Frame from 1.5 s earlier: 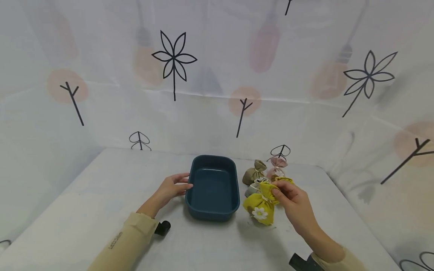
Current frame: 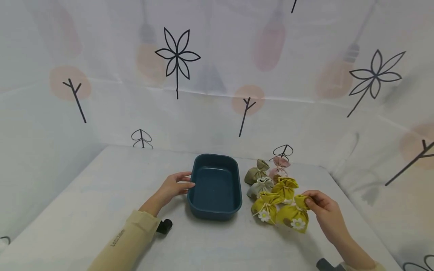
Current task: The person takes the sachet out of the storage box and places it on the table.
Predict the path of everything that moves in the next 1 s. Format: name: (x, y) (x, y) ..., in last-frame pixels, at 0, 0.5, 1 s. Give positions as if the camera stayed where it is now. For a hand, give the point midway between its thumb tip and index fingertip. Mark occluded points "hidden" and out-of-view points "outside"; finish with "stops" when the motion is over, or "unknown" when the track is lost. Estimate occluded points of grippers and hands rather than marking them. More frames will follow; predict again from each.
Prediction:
right hand: (309, 198) (304, 194) (301, 194)

